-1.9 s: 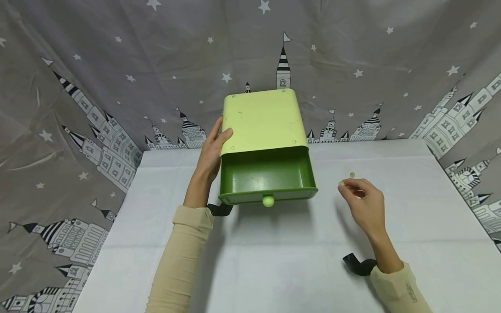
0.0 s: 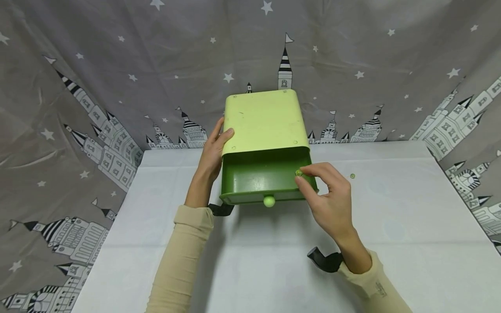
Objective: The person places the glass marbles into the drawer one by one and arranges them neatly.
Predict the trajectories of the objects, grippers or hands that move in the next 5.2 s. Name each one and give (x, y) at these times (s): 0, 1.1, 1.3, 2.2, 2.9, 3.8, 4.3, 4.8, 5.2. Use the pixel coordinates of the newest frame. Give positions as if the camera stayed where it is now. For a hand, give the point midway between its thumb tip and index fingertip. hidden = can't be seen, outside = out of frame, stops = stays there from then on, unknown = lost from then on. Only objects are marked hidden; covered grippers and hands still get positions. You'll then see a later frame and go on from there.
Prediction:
right hand: (288, 176) (297, 176) (302, 175) (334, 183) (353, 182) (344, 174) stops

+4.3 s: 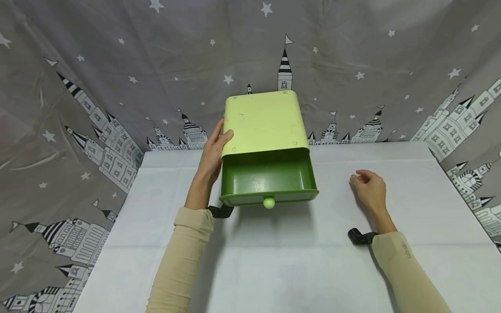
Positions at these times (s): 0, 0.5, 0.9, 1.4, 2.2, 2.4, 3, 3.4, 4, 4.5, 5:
clear greenish glass marble: hidden (354, 177) (353, 177) hidden hidden hidden hidden (348, 179) (350, 175) (344, 174) (334, 172)
right hand: (344, 175) (343, 176) (342, 177) (342, 179) (342, 180) (342, 180) (339, 181) (337, 180) (337, 176) (332, 175) (323, 175)

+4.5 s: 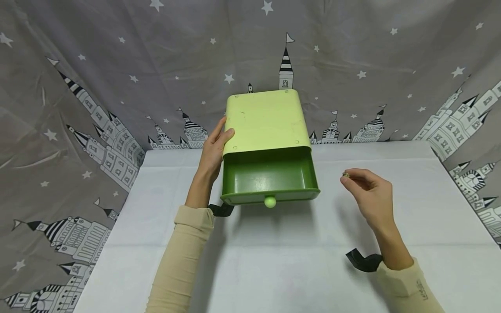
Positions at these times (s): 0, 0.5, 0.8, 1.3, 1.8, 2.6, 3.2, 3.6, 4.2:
clear greenish glass marble: (345, 174) (335, 172) (329, 171) (313, 174) (296, 185) hidden hidden hidden hidden
green plastic drawer with round knob: (270, 191) (270, 191) (270, 191) (270, 191) (270, 191) (270, 192) (270, 171) (269, 164) (269, 159)
right hand: (333, 175) (324, 175) (318, 173) (302, 175) (296, 174) (298, 176) (294, 158) (292, 153) (292, 150)

